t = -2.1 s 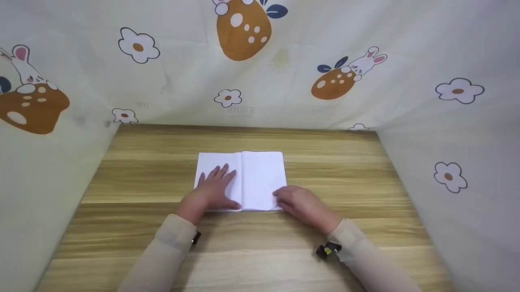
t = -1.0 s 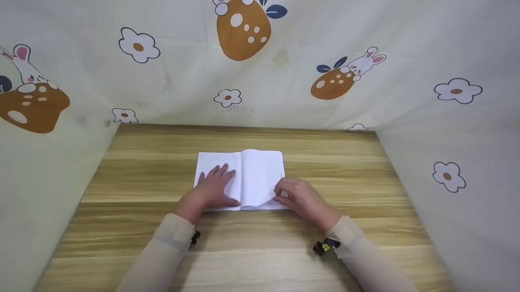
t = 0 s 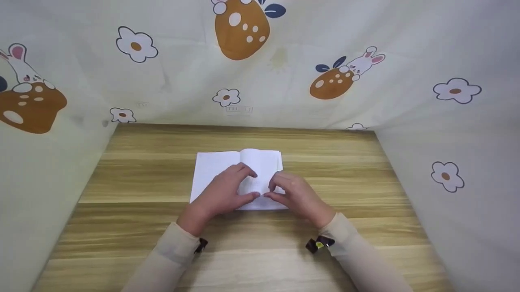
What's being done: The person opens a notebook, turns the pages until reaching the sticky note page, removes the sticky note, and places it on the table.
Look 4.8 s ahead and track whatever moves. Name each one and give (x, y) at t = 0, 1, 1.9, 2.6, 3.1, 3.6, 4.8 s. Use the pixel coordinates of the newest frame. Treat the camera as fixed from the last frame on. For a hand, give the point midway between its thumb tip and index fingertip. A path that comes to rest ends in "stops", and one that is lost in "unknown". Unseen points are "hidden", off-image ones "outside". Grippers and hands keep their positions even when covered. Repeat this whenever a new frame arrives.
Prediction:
left hand: (254, 188) (255, 196) (248, 192) (242, 192) (237, 190) (232, 188) (210, 191)

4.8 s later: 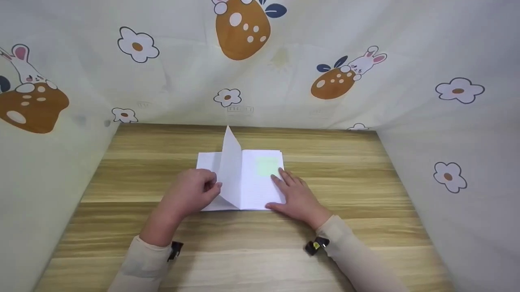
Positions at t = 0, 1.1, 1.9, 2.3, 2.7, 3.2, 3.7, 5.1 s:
left hand: (211, 191) (189, 207) (188, 207) (222, 187) (238, 190) (234, 190) stops

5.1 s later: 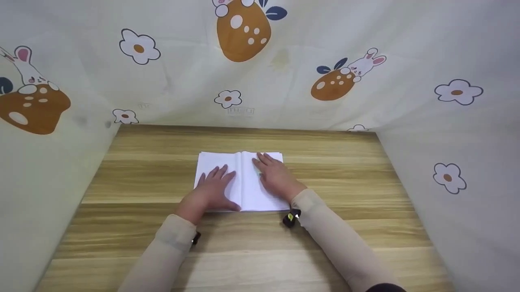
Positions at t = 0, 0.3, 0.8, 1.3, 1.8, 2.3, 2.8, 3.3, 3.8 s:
light green sticky note: (265, 169) (265, 169) (268, 167) (278, 155) (307, 147) (323, 155) (319, 167) (319, 171) (319, 172)
right hand: (254, 168) (255, 168) (258, 163) (276, 148) (306, 139) (315, 151) (310, 164) (311, 169) (306, 172)

